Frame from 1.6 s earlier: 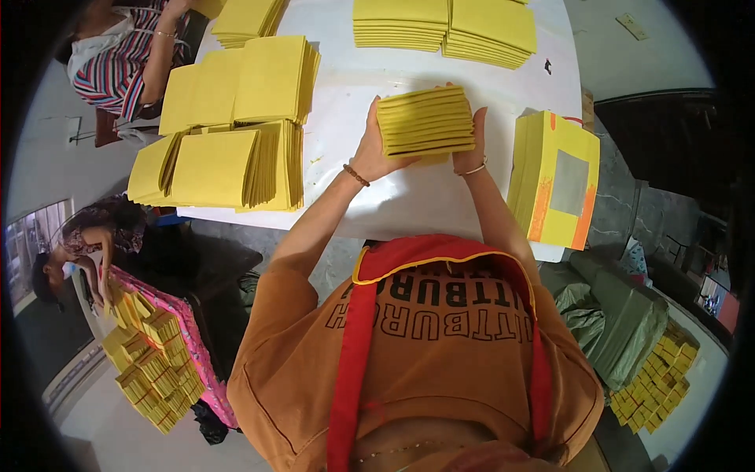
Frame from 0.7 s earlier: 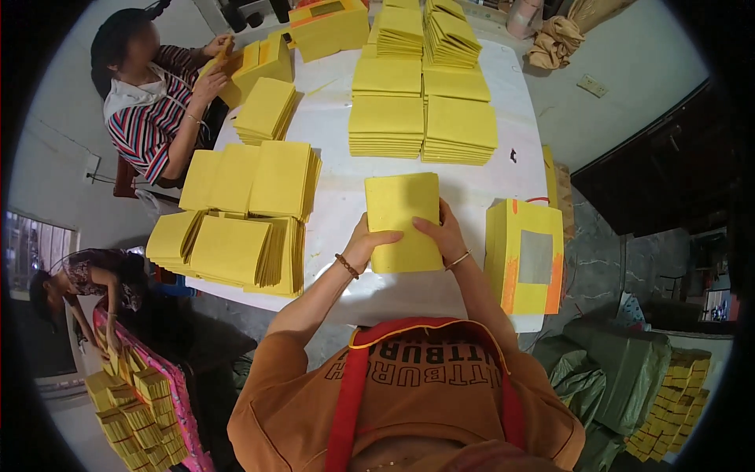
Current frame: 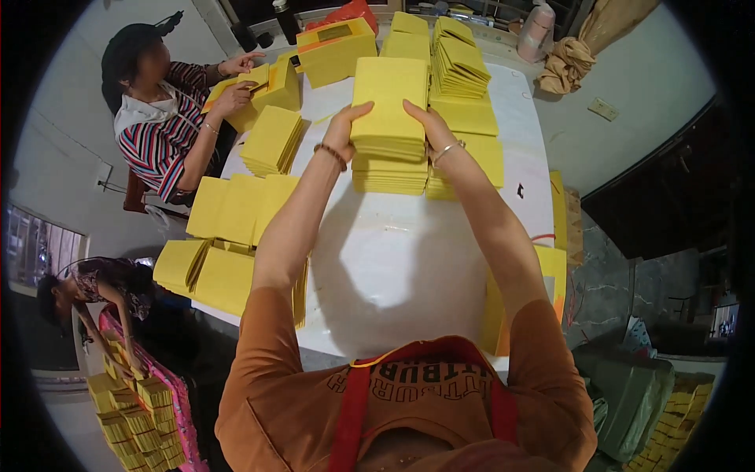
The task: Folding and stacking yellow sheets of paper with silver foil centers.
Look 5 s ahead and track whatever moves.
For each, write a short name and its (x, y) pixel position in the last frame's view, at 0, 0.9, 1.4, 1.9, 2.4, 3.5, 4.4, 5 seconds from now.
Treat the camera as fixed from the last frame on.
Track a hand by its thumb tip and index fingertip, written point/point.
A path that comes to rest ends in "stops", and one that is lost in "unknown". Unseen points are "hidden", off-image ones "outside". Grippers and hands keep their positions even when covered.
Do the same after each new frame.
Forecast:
stack of yellow sheets with silver foil centers: (546, 283) (546, 283) (546, 283) (546, 283) (546, 283) (514, 285) (524, 291) (524, 291)
left hand: (368, 102)/(377, 101) (368, 89)/(376, 97) (375, 88)/(383, 95) (357, 77)/(350, 88) (387, 140)/(384, 131) (484, 279)/(483, 267) (512, 350)/(528, 330) (519, 326)/(515, 322)
right hand: (403, 103)/(405, 105) (401, 92)/(401, 104) (400, 96)/(404, 106) (411, 93)/(424, 101) (532, 147)/(520, 143) (549, 283)/(531, 278) (547, 310)/(537, 302) (564, 303)/(539, 299)

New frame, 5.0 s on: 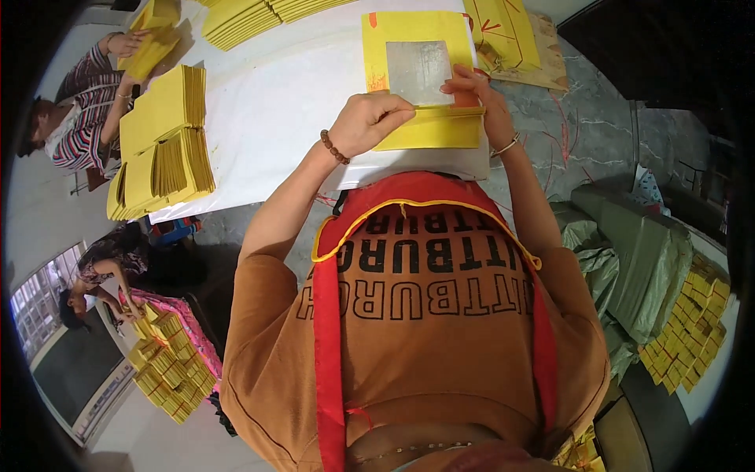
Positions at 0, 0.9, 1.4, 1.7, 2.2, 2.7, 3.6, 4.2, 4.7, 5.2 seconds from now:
thin bunch of yellow foil sheets: (427, 104) (427, 100) (427, 107) (428, 104) (422, 99) (418, 96) (415, 73) (420, 84) stops
left hand: (409, 115)/(408, 112) (404, 110)/(411, 105) (421, 151)/(437, 122) (414, 124)/(423, 114) (384, 120)/(397, 90) (382, 126)/(386, 116) (375, 78)/(366, 72) (443, 126)/(446, 78) (432, 110)/(431, 72) (432, 111)/(434, 71)
right hand: (481, 80)/(447, 84) (473, 100)/(455, 69) (497, 75)/(465, 66) (477, 84)/(461, 67) (459, 107)/(455, 86) (462, 131)/(457, 117) (451, 89)/(459, 62) (452, 97)/(459, 72) (427, 114)/(435, 81) (424, 117)/(433, 80)

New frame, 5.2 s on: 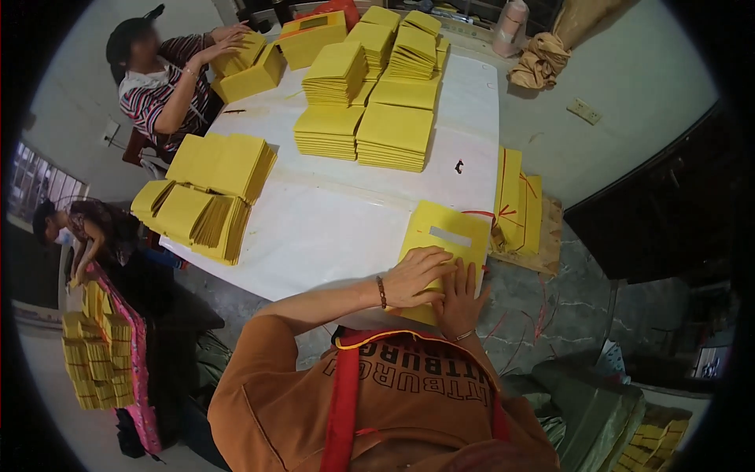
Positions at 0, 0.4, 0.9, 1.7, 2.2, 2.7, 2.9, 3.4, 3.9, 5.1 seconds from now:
thin bunch of yellow foil sheets: (439, 271) (435, 271) (371, 207) (340, 203) stops
thin bunch of yellow foil sheets: hidden hidden hidden hidden hidden (442, 289) (443, 286) (441, 284) (446, 264) (443, 271)
left hand: (440, 294)/(453, 264) (435, 298)/(454, 276) (362, 214)/(378, 195) (350, 223)/(352, 203) (423, 314)/(433, 294) (423, 289)/(420, 288) (423, 282)/(419, 285) (398, 281)/(418, 268) (413, 254)/(403, 254) (438, 295)/(454, 270)
right hand: (430, 293)/(448, 266) (481, 278)/(487, 258) (514, 278)/(515, 270) (476, 284)/(482, 272) (457, 287)/(460, 279) (479, 278)/(462, 277) (467, 286)/(462, 277) (466, 294)/(467, 283) (469, 282)/(476, 263) (435, 313)/(454, 280)

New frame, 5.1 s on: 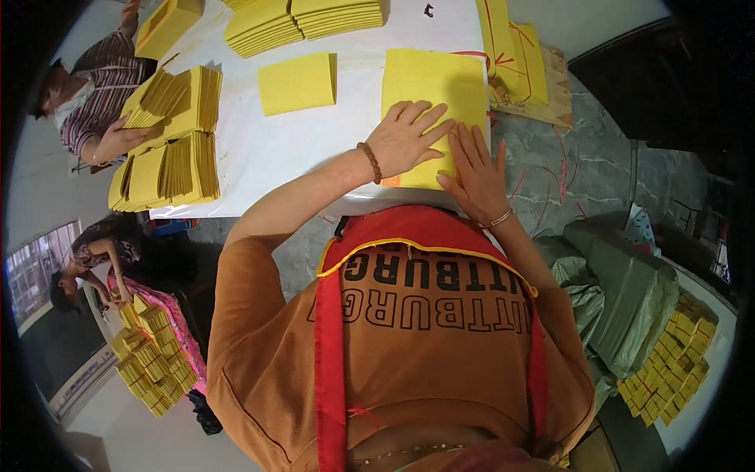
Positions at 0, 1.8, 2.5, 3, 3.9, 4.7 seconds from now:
thin bunch of yellow foil sheets: (434, 120) (292, 82) stops
left hand: (440, 153)/(452, 121) (412, 158)/(424, 133) (426, 162)/(425, 158) (420, 155)/(424, 153) (418, 194)/(444, 170) (424, 180)/(440, 168)
right hand: (442, 176)/(455, 133) (470, 153)/(471, 140) (482, 138)/(468, 138) (485, 151)/(468, 142) unknown

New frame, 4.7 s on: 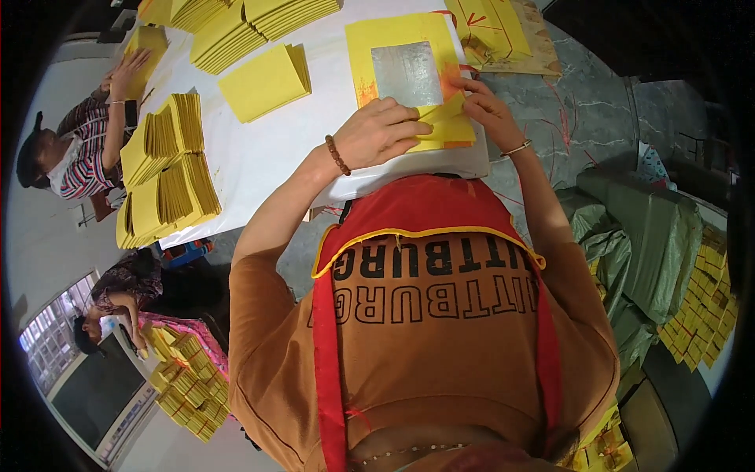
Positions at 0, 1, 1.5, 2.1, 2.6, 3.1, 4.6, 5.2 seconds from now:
thin bunch of yellow foil sheets: (420, 111) (406, 105) (408, 81) (404, 77) (405, 81) (402, 73) (263, 84) (270, 86)
left hand: (413, 145)/(426, 129) (362, 124)/(388, 113) (374, 93)/(365, 99) (372, 84)/(360, 73) (428, 108)/(425, 71) (422, 112)/(420, 71) (269, 94)/(280, 70) (284, 109)/(292, 75)
right hand: (465, 106)/(453, 103) (456, 120)/(448, 106) (445, 103)/(445, 85) (440, 90)/(449, 63) (440, 92)/(449, 64) (422, 111)/(426, 77) (474, 85)/(469, 72) (472, 84)/(467, 73)

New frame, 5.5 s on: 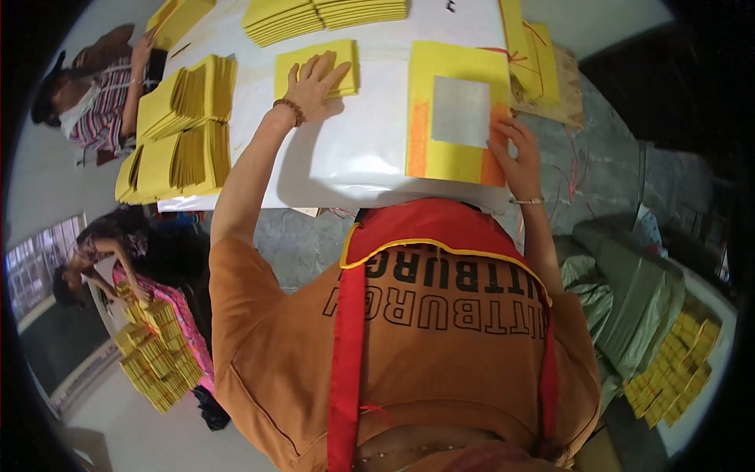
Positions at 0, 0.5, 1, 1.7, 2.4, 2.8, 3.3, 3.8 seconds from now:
left hand: (326, 101)/(346, 64) (453, 179)/(466, 156) (451, 150)/(448, 150) (448, 146)/(446, 149) (448, 185)/(475, 155) (456, 166)/(464, 156) (459, 172)/(460, 159) (456, 174)/(462, 166)
right hand: (496, 140)/(501, 125) (488, 142)/(489, 129) (498, 131)/(486, 130) (499, 143)/(491, 129) (494, 150)/(487, 138) stops

